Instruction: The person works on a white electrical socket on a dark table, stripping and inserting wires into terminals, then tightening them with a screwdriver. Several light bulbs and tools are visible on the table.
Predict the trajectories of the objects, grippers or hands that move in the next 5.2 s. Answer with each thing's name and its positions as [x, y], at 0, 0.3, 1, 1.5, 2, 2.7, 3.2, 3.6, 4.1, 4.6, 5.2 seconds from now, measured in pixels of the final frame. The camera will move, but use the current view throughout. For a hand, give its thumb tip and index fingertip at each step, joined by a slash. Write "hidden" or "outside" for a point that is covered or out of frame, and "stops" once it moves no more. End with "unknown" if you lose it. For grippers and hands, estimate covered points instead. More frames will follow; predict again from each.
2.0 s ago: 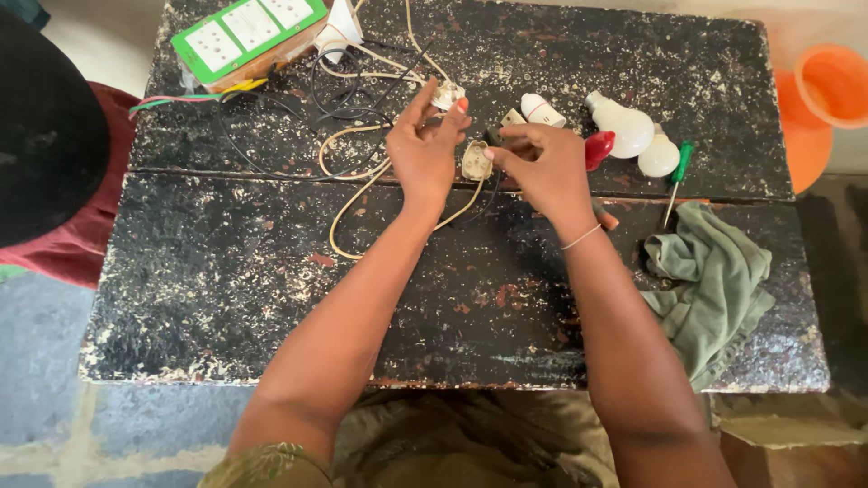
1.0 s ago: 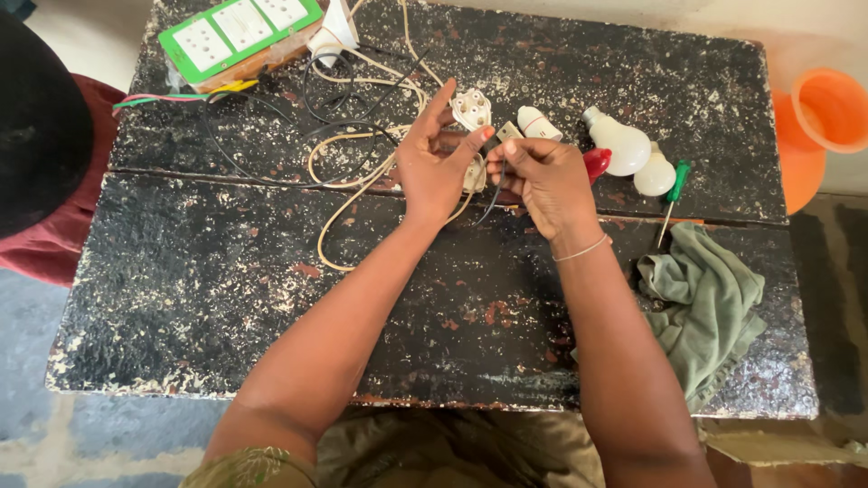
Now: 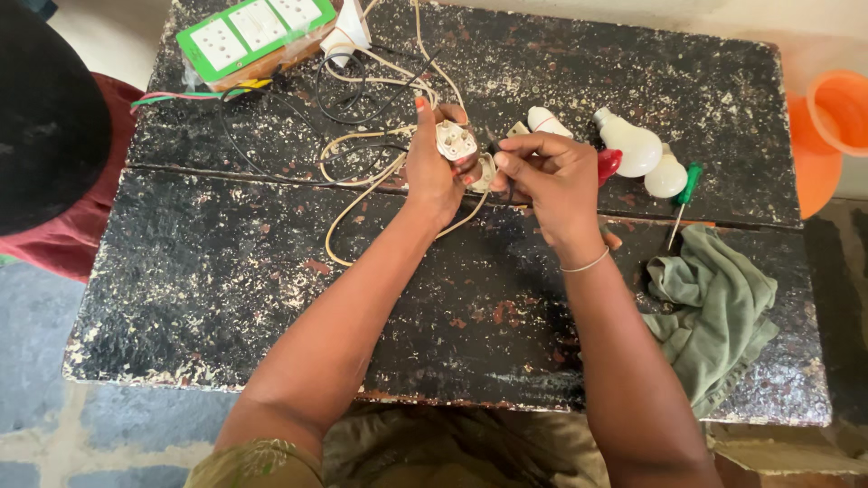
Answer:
white plug base with terminals: [454, 140] [457, 141] [453, 146] [465, 151] [477, 157] [485, 170] [482, 171] [483, 172] [485, 168] stops
thin black wire: [380, 149] [381, 160] [364, 168] [369, 161] [360, 169] [363, 176] [364, 177] [365, 178] [365, 179] [365, 185] [362, 188]
left hand: [417, 102]/[458, 123] [421, 100]/[459, 128] [446, 108]/[462, 135] [456, 111]/[477, 138] [470, 118]/[489, 145] [484, 138]/[504, 146] [484, 139]/[494, 159] [487, 143]/[495, 160] [492, 137]/[495, 163] [487, 138]/[496, 159] [478, 133]/[491, 157]
right hand: [502, 155]/[502, 143] [495, 162]/[494, 158] [487, 167]/[486, 163] [522, 140]/[525, 117] [482, 166]/[487, 145] [490, 165]/[486, 153] [485, 163]/[485, 153] [487, 162]/[491, 154] [510, 150]/[511, 146] [504, 161]/[506, 154] [499, 164]/[502, 156]

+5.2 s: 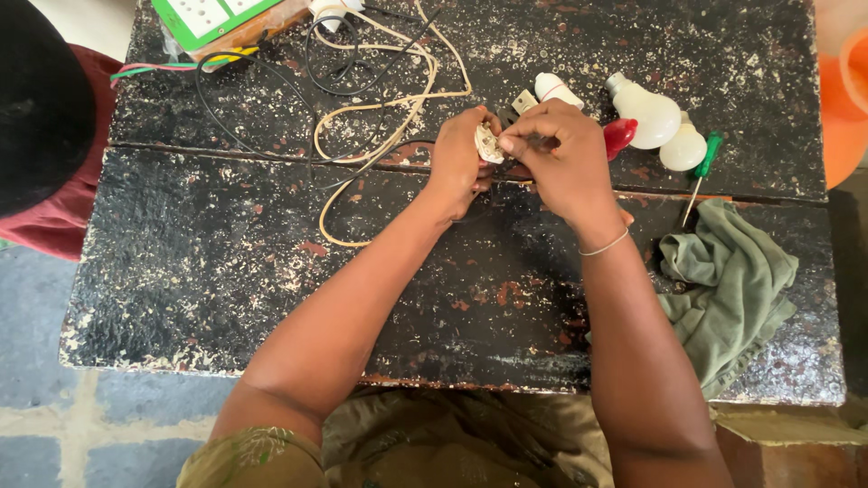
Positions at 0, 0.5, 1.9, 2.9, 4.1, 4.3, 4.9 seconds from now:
white plug base with terminals: [488, 142] [485, 140] [466, 132] [467, 133] [467, 131] [462, 131] [459, 133]
thin black wire: [357, 169] [356, 171] [336, 160] stops
left hand: [479, 108]/[494, 134] [477, 105]/[491, 132] [443, 76]/[475, 119] [440, 83]/[470, 116] [439, 93]/[468, 116] [431, 91]/[464, 112] [421, 96]/[455, 116]
right hand: [502, 142]/[505, 134] [500, 148]/[504, 126] [496, 142]/[484, 129] [498, 160]/[477, 139] [490, 148]/[480, 136] [487, 156]/[479, 129] [486, 154]/[485, 148]

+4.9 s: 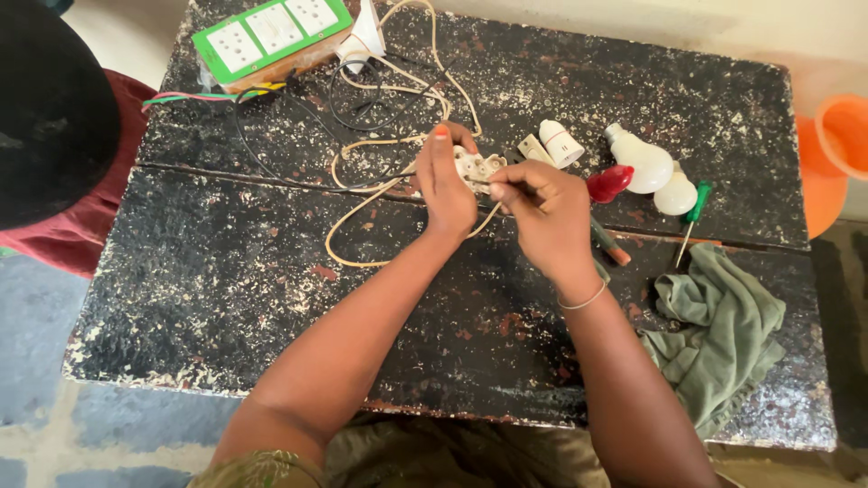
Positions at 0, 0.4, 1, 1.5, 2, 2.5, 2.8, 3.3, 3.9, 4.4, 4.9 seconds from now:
white plug base with terminals: [469, 168] [469, 163] [477, 169] [481, 167] [473, 166] [474, 162] [474, 163] [462, 154] [494, 169] [509, 166] [540, 145]
thin black wire: [353, 188] [353, 188] [354, 187] [356, 186] [352, 188] [348, 185] [347, 189] [349, 182] [358, 181] [356, 184] [375, 155]
left hand: [437, 133]/[466, 152] [438, 128]/[468, 149] [454, 130]/[480, 154] [458, 134]/[484, 154] [454, 128]/[478, 151] [459, 125]/[481, 149] [458, 124]/[482, 150] [457, 105]/[470, 140] [489, 124]/[523, 115] [482, 126]/[516, 122] [514, 197]/[498, 189]
right hand: [494, 188]/[493, 183] [497, 183]/[492, 171] [496, 184]/[495, 172] [495, 182]/[494, 174] [492, 184]/[486, 169] [495, 183]/[482, 172] [496, 185]/[478, 169] [551, 143]/[544, 132] [524, 164]/[515, 148] [528, 159]/[520, 162] [562, 144]/[556, 144]

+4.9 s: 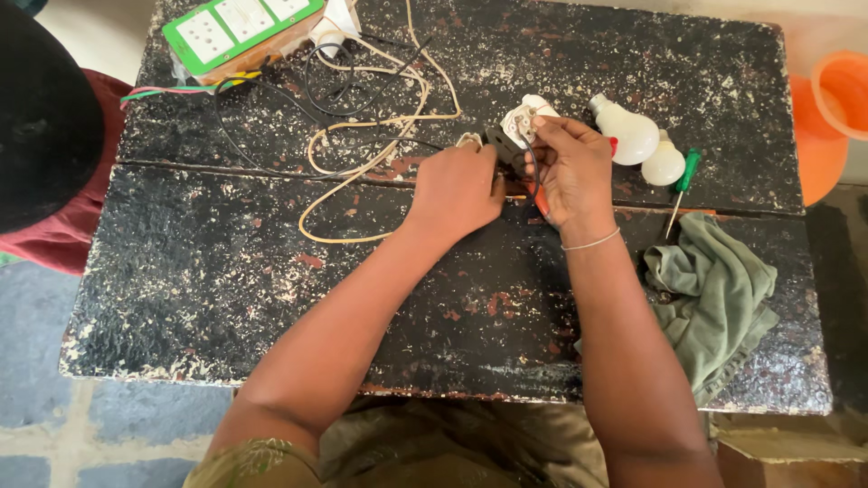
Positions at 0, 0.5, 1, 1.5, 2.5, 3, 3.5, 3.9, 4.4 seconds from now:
left hand: [497, 179]/[481, 172] [480, 169]/[471, 168] [495, 159]/[516, 120] [494, 174]/[509, 135] [497, 175]/[510, 141] [493, 168]/[509, 145] [495, 161]/[508, 142] [494, 158]/[503, 139] [497, 145]/[492, 142]
right hand: [543, 123]/[537, 124] [547, 119]/[541, 119] [552, 117]/[545, 114] [546, 117]/[542, 116] [535, 118]/[534, 116] [531, 120]/[532, 118] [531, 119]/[530, 117] [537, 124]/[526, 107] [521, 133]/[522, 115]

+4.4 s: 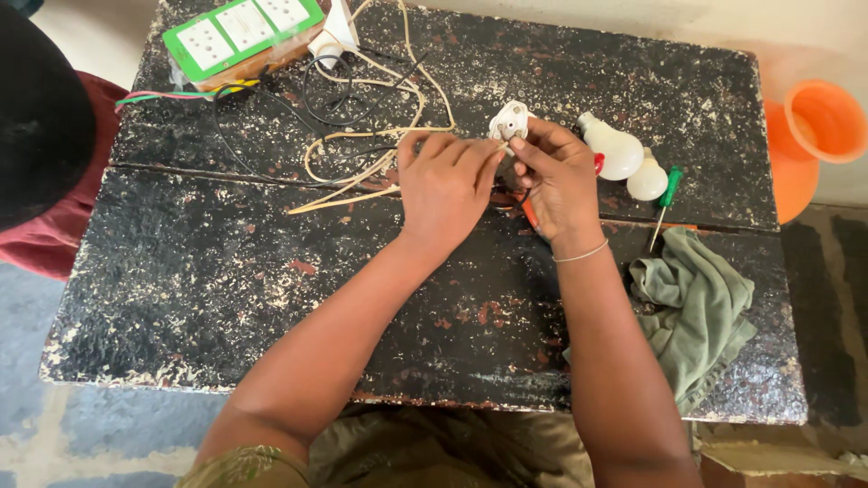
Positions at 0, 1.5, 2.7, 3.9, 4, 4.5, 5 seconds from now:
white plug base with terminals: [510, 122] [510, 125] [510, 118] [497, 106] [492, 105] [461, 94] [487, 112]
left hand: [495, 151]/[490, 148] [495, 154]/[494, 138] [495, 138]/[499, 123] [486, 133]/[487, 125] [481, 133]/[486, 126] [451, 117]/[464, 118] [473, 132]/[487, 140]
right hand: [517, 140]/[518, 123] [513, 142]/[514, 123] [516, 135]/[530, 99] [507, 136]/[509, 131] [504, 132]/[507, 126] [472, 166]/[491, 176] [496, 144]/[500, 131]

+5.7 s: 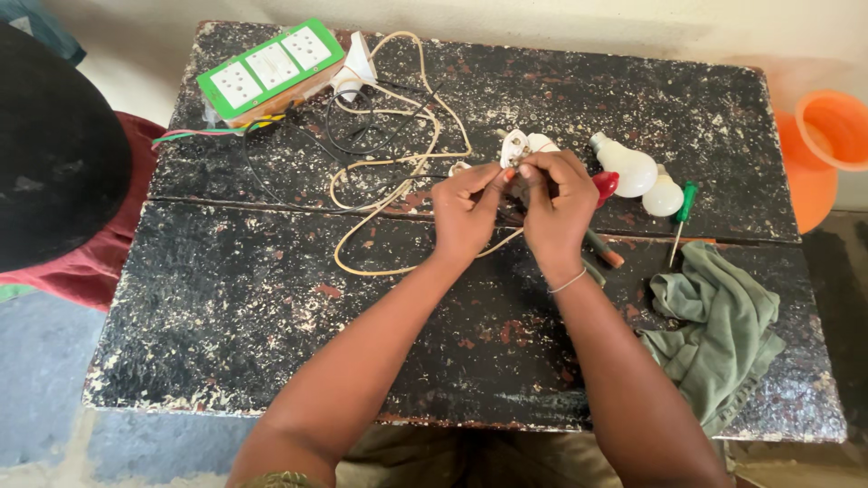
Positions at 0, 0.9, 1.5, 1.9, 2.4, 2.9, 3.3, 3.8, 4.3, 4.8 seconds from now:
white plug base with terminals: [514, 149] [484, 127] [485, 126] [485, 132] [480, 122] [492, 127] [500, 134] [504, 138] stops
thin black wire: [380, 187] [368, 203] [366, 203] [367, 206] [365, 207] [367, 204] [373, 188] stops
left hand: [504, 175]/[506, 167] [477, 149]/[486, 147] [478, 147]/[485, 148] [477, 150]/[478, 151] [476, 144]/[471, 120] [480, 146]/[481, 138] [484, 150]/[484, 147] [488, 156]/[487, 151] stops
right hand: [525, 167]/[527, 164] [502, 217]/[530, 243] [497, 218]/[516, 222] [486, 214]/[504, 214] [477, 217]/[487, 216] [505, 174]/[503, 165] [513, 168]/[511, 170] stops

